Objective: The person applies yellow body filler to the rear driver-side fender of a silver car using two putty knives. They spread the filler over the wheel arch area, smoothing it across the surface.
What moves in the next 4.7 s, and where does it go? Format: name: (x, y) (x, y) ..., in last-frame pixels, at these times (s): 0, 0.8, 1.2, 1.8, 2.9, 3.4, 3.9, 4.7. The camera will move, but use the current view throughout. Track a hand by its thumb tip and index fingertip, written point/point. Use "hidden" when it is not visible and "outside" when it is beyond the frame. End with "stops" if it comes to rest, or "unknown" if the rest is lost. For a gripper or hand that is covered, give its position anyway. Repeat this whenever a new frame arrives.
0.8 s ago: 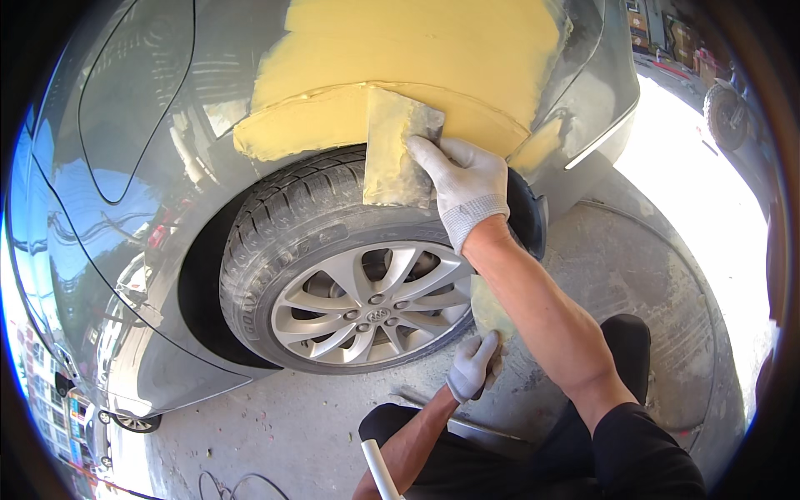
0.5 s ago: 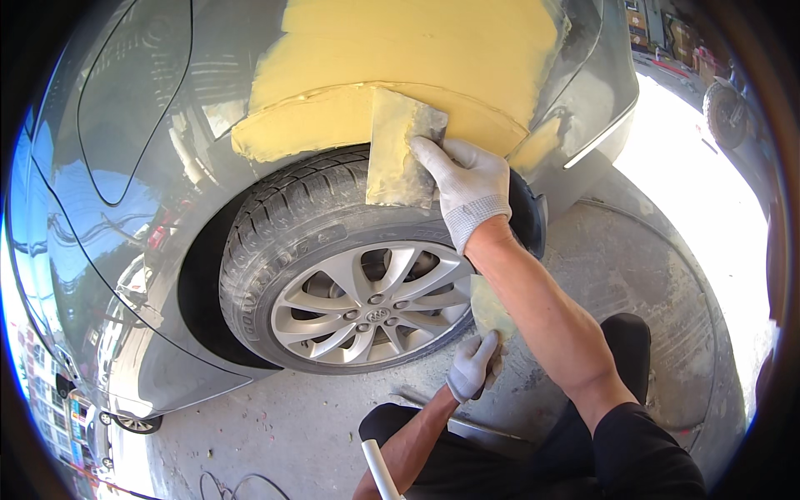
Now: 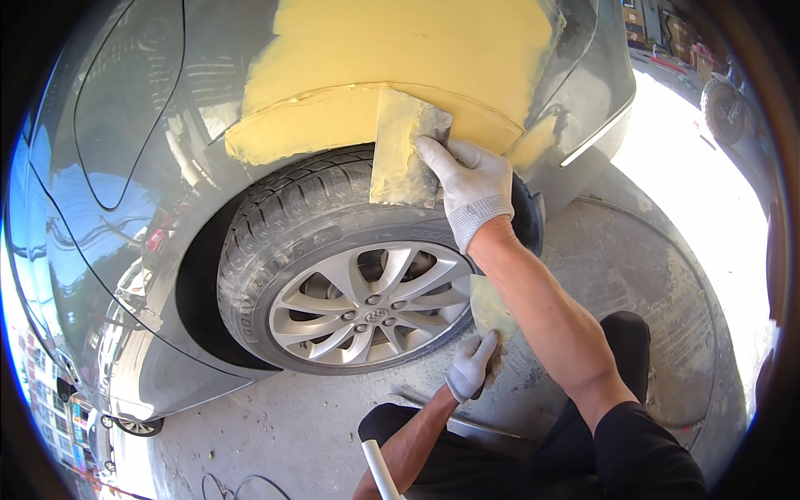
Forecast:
rectangular metal filler spreader: (409, 149) (422, 149) (429, 150) (440, 151) (458, 157) (468, 160) (476, 163) (489, 170)
right hand: (420, 144)/(419, 155) (434, 147)/(432, 161) (442, 146)/(438, 161) (454, 148)/(451, 162) (474, 152)/(472, 176) (482, 157)/(483, 183) (490, 161)/(492, 187) (503, 165)/(503, 189)

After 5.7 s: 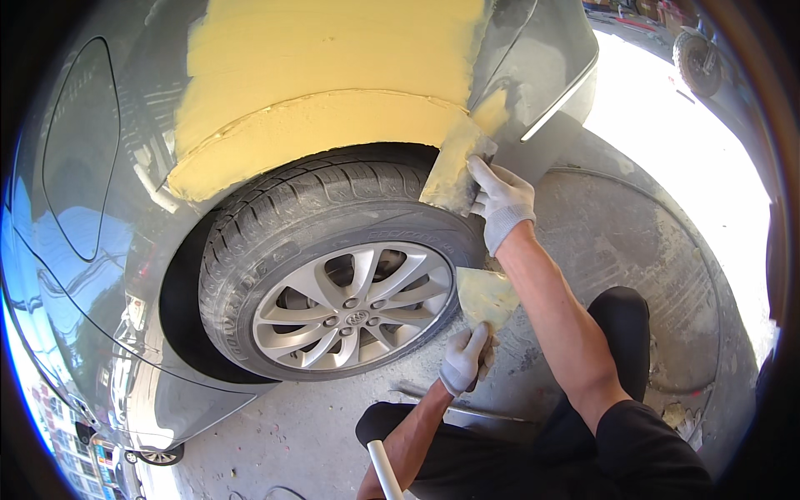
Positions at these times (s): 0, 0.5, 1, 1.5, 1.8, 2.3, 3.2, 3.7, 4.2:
rectangular metal filler spreader: (458, 167) (487, 173) (495, 243) (512, 286) (524, 266) (517, 160) (484, 161) (486, 174) (494, 257)
triangular putty knife with handle: (484, 305) (482, 303) (473, 308) (482, 310) (447, 286) (454, 284) (448, 284) (445, 285) (484, 312)
left hand: (483, 322)/(493, 343) (478, 319)/(490, 340) (456, 321)/(471, 357) (460, 326)/(474, 362) (431, 306)/(453, 340) (442, 305)/(464, 333) (438, 306)/(463, 334) (437, 307)/(460, 335) (460, 325)/(476, 357)
right hand: (471, 156)/(469, 169) (502, 174)/(507, 194) (499, 220)/(492, 237) (490, 271)/(491, 290) (522, 245)/(517, 253) (528, 150)/(535, 171) (498, 162)/(499, 181) (501, 168)/(501, 187) (489, 229)/(480, 248)

